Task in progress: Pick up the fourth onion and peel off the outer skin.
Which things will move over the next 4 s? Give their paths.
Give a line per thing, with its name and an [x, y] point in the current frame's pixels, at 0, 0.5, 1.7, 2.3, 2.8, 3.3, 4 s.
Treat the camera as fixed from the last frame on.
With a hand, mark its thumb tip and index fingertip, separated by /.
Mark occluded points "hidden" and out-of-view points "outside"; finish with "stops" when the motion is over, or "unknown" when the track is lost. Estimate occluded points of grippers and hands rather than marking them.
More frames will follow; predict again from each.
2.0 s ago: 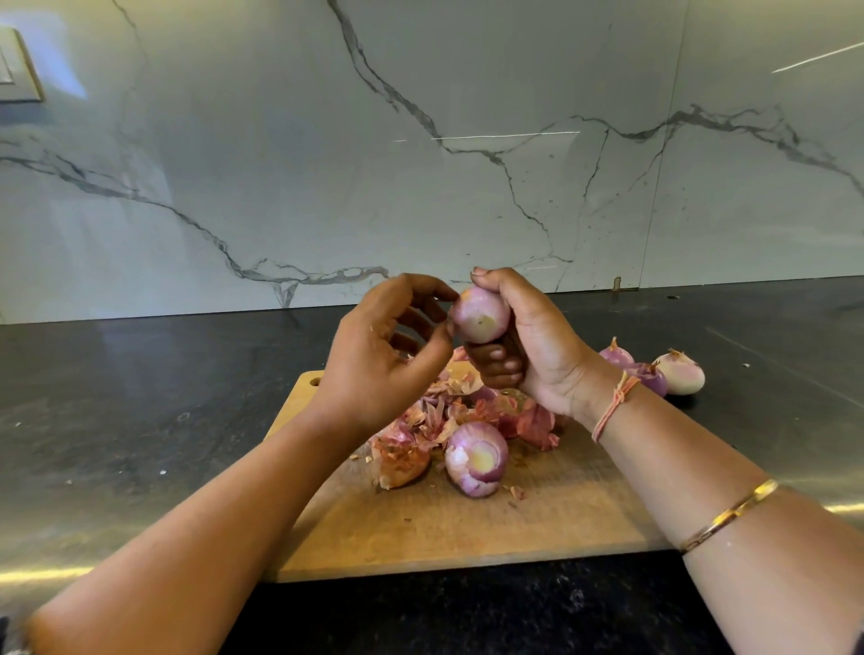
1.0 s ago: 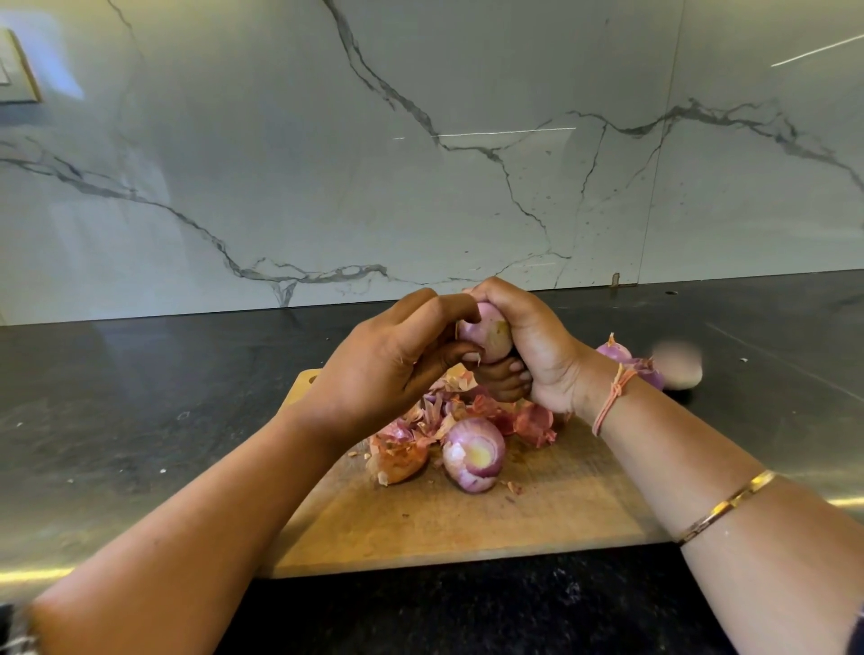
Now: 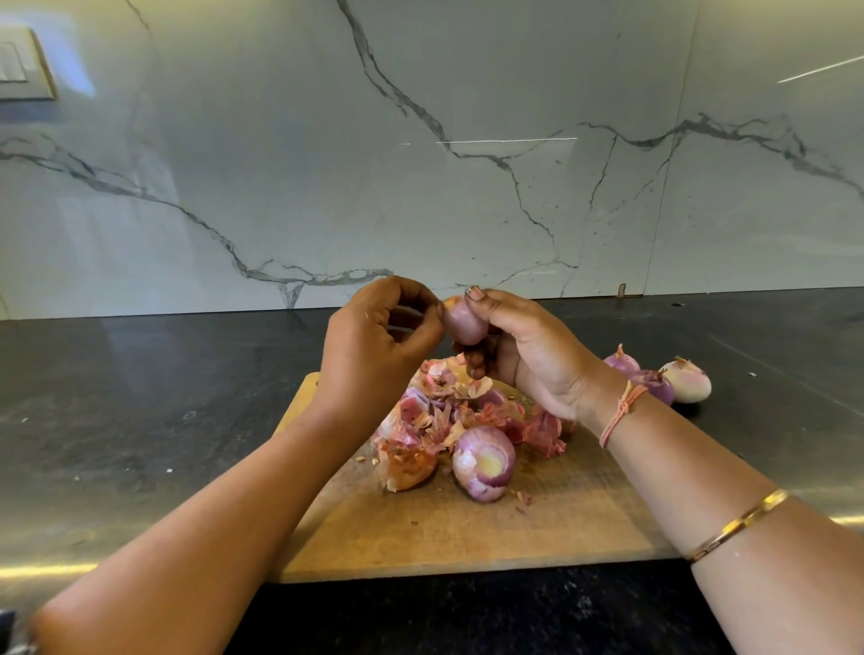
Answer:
small red onion: [466, 319] [492, 306] [500, 344] [476, 334] [469, 313] [464, 318] [458, 322]
left hand: [438, 307]/[442, 303] [421, 311]/[427, 299] [499, 360]/[497, 324] [455, 325]/[452, 299] [399, 304]/[410, 293] [437, 314]/[445, 303] [432, 308]/[439, 304]
right hand: [462, 294]/[445, 311] [499, 280]/[467, 294] [480, 293]/[499, 341] [453, 304]/[461, 333] [464, 322]/[446, 295] [439, 333]/[439, 299] [447, 333]/[444, 289]

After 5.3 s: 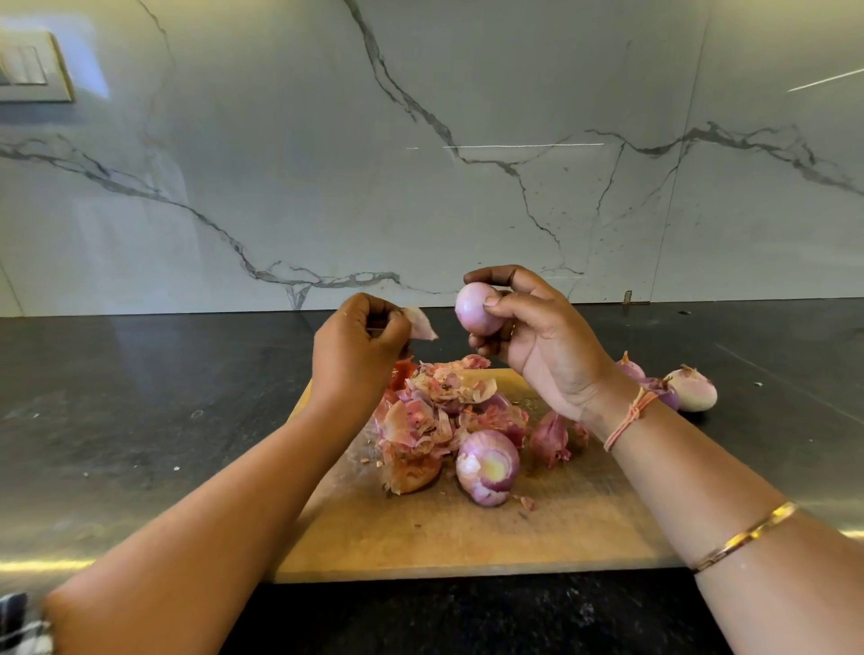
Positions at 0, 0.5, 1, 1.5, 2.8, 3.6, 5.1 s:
small red onion: [481, 308] [481, 317] [480, 325] [481, 321] [471, 321] [471, 330] [465, 314]
left hand: [399, 309]/[404, 316] [480, 340]/[464, 294] [474, 335]/[460, 327] [452, 343]/[458, 318] [397, 319]/[430, 319] [444, 324]/[458, 304] [414, 308]/[433, 305]
right hand: [485, 307]/[466, 286] [480, 278]/[449, 316] [479, 283]/[455, 334] [487, 310]/[449, 288] [446, 336]/[463, 298] [447, 343]/[448, 323] [459, 312]/[450, 299]

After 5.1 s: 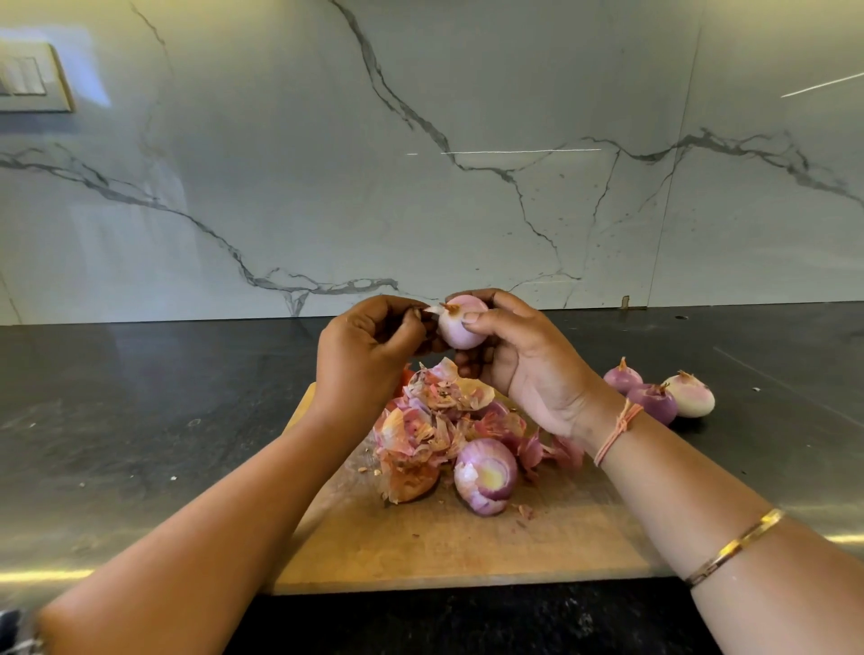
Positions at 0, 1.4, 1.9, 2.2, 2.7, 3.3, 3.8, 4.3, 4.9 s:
small red onion: [463, 321] [460, 333] [455, 334] [462, 326] [458, 340] [448, 328] [456, 317] [467, 318] [461, 330]
left hand: [413, 316]/[431, 313] [461, 331]/[460, 328] [429, 314]/[427, 342] [445, 324]/[441, 285] [436, 323]/[441, 314] [414, 311]/[423, 310] [411, 304]/[423, 309] [420, 312]/[424, 321] [443, 327]/[447, 314]
right hand: [457, 320]/[448, 307] [455, 327]/[444, 324] [450, 324]/[438, 321] [466, 315]/[446, 310] [457, 318]/[436, 328] [435, 339]/[442, 312] [474, 320]/[450, 306] [467, 330]/[450, 297] [449, 346]/[436, 302]

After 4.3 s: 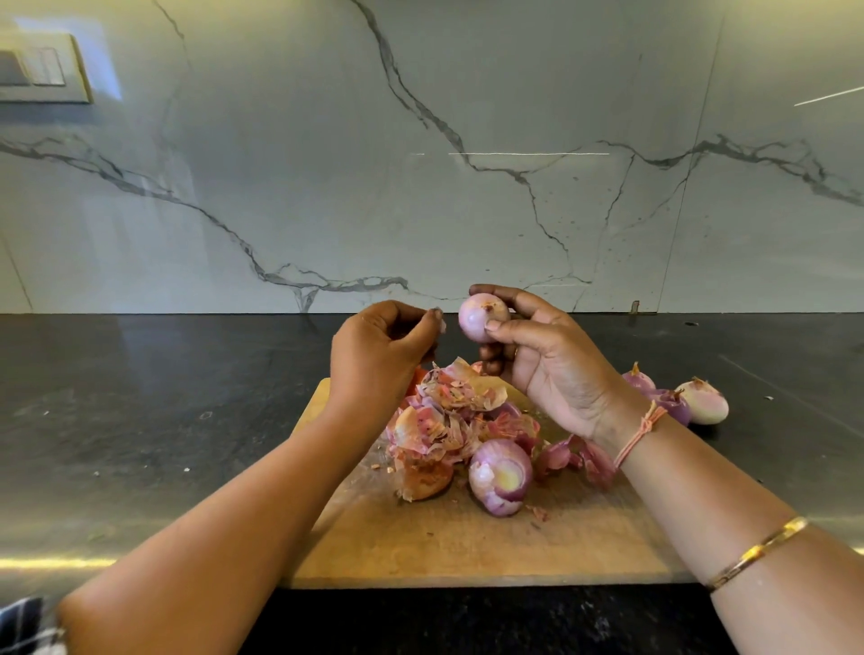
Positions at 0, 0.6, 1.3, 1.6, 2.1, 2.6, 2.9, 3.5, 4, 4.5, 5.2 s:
small red onion: [483, 317] [477, 330] [472, 331] [472, 333] [472, 324] [474, 330] [474, 335] [473, 332] [467, 340] [471, 329] [466, 343]
left hand: [436, 311]/[440, 319] [460, 326]/[464, 313] [450, 322]/[447, 319] [448, 325]/[447, 321] [419, 314]/[431, 317] [455, 325]/[459, 296] [459, 330]/[460, 313] [449, 323]/[462, 307] [453, 330]/[457, 320] [431, 323]/[450, 321] [457, 342]/[456, 332]
right hand: [483, 330]/[467, 296] [464, 345]/[453, 301] [461, 347]/[449, 311] [459, 349]/[447, 313] [463, 347]/[462, 300] [461, 355]/[450, 307] [453, 355]/[448, 311] [449, 349]/[449, 304] [453, 364]/[440, 310] [461, 352]/[452, 300] [449, 366]/[458, 331]

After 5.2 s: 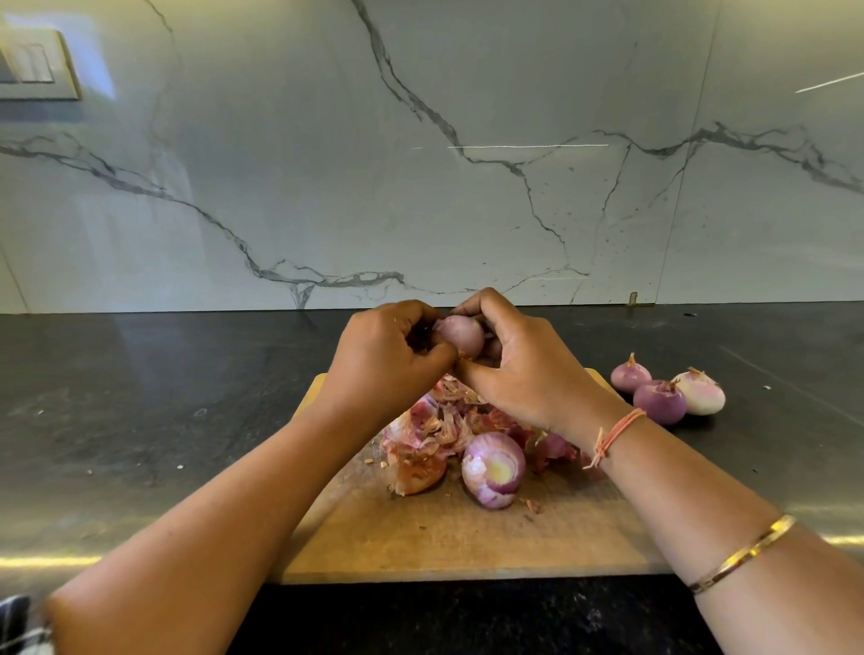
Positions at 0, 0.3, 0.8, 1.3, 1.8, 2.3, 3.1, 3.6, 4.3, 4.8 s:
small red onion: [459, 336] [466, 333] [479, 319] [464, 331] [460, 336] [466, 332] [472, 317] [463, 330] [461, 334] [457, 336]
left hand: [449, 335]/[449, 325] [426, 323]/[447, 319] [412, 317]/[424, 294] [453, 333]/[461, 315] [429, 326]/[439, 315] [435, 328]/[436, 314] [455, 324]/[461, 317] [447, 333]/[455, 331] [449, 326]/[456, 312] [433, 329]/[441, 316]
right hand: [441, 360]/[451, 324] [447, 361]/[452, 320] [465, 339]/[464, 295] [445, 345]/[443, 319] [442, 351]/[439, 321] [460, 332]/[451, 320] [471, 322]/[461, 301] [445, 342]/[454, 316] [448, 338]/[445, 317] [447, 345]/[440, 323]

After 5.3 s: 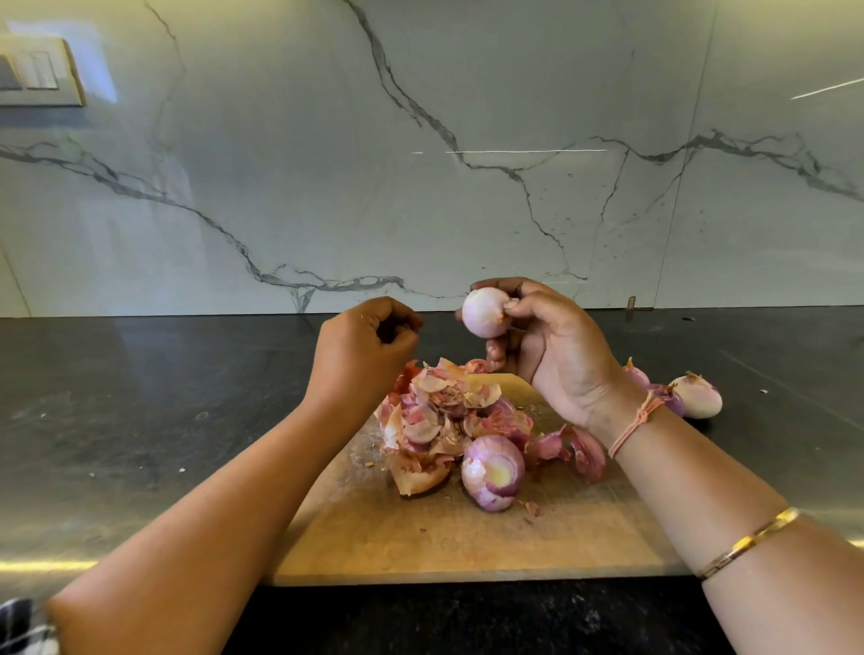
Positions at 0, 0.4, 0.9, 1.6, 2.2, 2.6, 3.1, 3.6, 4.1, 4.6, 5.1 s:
small red onion: [486, 312] [476, 323] [466, 335] [475, 333] [473, 319] [471, 318] [465, 322] [459, 331] [463, 326] [472, 329] [473, 320]
left hand: [405, 327]/[423, 321] [451, 329]/[460, 311] [447, 336]/[452, 325] [436, 328]/[451, 331] [435, 327]/[445, 318] [460, 330]/[463, 304] [449, 327]/[461, 294] [444, 325]/[459, 303] [429, 316]/[440, 306] [432, 321]/[445, 313] [407, 318]/[416, 310]
right hand: [499, 308]/[474, 296] [465, 325]/[468, 304] [453, 336]/[463, 322] [471, 323]/[451, 320] [481, 305]/[467, 303] [481, 303]/[478, 308] [465, 320]/[454, 305] [457, 329]/[453, 313] [471, 322]/[447, 303] [456, 324]/[446, 308] [474, 314]/[461, 304]

